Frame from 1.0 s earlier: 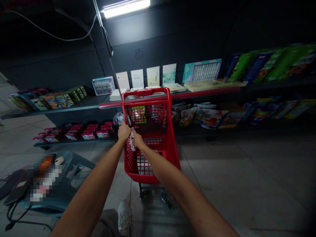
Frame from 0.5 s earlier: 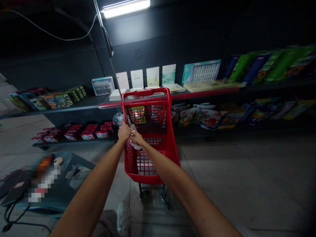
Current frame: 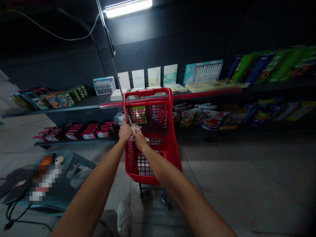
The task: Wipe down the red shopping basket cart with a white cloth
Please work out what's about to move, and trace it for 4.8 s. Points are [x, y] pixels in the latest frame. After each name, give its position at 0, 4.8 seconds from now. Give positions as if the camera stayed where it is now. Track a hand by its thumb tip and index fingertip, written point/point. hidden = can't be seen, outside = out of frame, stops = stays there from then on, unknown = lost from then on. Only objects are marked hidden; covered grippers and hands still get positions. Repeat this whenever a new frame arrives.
white cloth: [135, 131] [140, 168]
right hand: [136, 136]/[131, 131] [134, 155]/[136, 152]

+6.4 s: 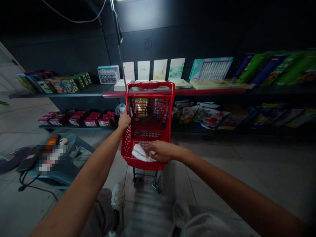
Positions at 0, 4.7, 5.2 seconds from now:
red shopping cart: [148, 127] [168, 126] [169, 124]
white cloth: [141, 153] hidden [179, 125]
left hand: [129, 116]/[127, 114] [130, 130]/[130, 136] [132, 127]/[133, 132]

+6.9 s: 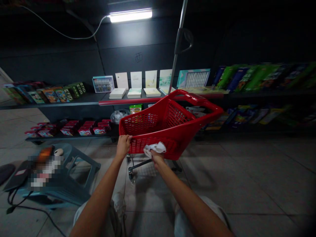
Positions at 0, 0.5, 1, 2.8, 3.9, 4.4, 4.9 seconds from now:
white cloth: hidden [153, 154] [185, 136] hidden [165, 141] [191, 130] [187, 131]
left hand: [130, 137]/[132, 141] [131, 137]/[131, 141] [128, 135]/[130, 134] [139, 138]/[139, 126] [140, 137]/[138, 125] [140, 138]/[138, 125] [148, 137]/[147, 124]

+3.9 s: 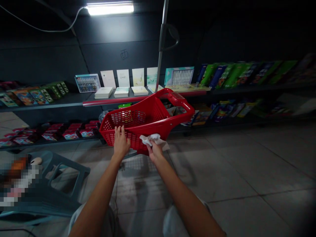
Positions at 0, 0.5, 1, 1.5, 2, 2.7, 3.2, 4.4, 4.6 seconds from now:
red shopping cart: [146, 123] [146, 124] [144, 124] [141, 123] [136, 124] [127, 131] [115, 136] stops
white cloth: [153, 140] [175, 128] [172, 129] [160, 134] [159, 137] [147, 133] [131, 137] [122, 129] [126, 127]
left hand: [127, 139]/[124, 126] [127, 139]/[124, 126] [134, 137]/[133, 124] [139, 136]/[134, 121] [133, 138]/[126, 124] [127, 142]/[123, 127] [117, 151]/[111, 143] [109, 156]/[103, 146] [110, 155]/[104, 145]
right hand: [150, 139]/[152, 139] [172, 131]/[177, 128] [171, 129]/[175, 125] [159, 133]/[159, 130] [158, 136]/[160, 132] [152, 142]/[143, 133] [139, 141]/[130, 135] [124, 131]/[124, 125] unknown

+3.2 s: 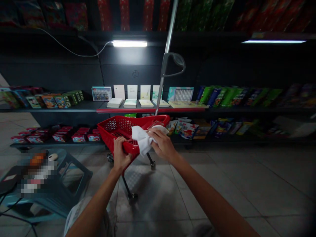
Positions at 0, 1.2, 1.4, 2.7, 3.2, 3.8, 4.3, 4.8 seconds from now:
red shopping cart: [131, 137] [131, 137] [132, 138] [138, 144] [135, 145] [137, 145] [128, 146] [124, 146]
white cloth: [145, 138] [134, 133] [138, 132] [168, 123] [173, 127] [171, 97] [159, 125] [136, 140]
left hand: [131, 149]/[128, 142] [127, 151]/[122, 143] [128, 151]/[122, 143] [113, 157]/[115, 145] [106, 151]/[109, 142] [91, 141]/[87, 136] [150, 158]/[155, 150] [114, 153]/[118, 155]
right hand: [151, 141]/[144, 136] [136, 134]/[136, 130] unknown

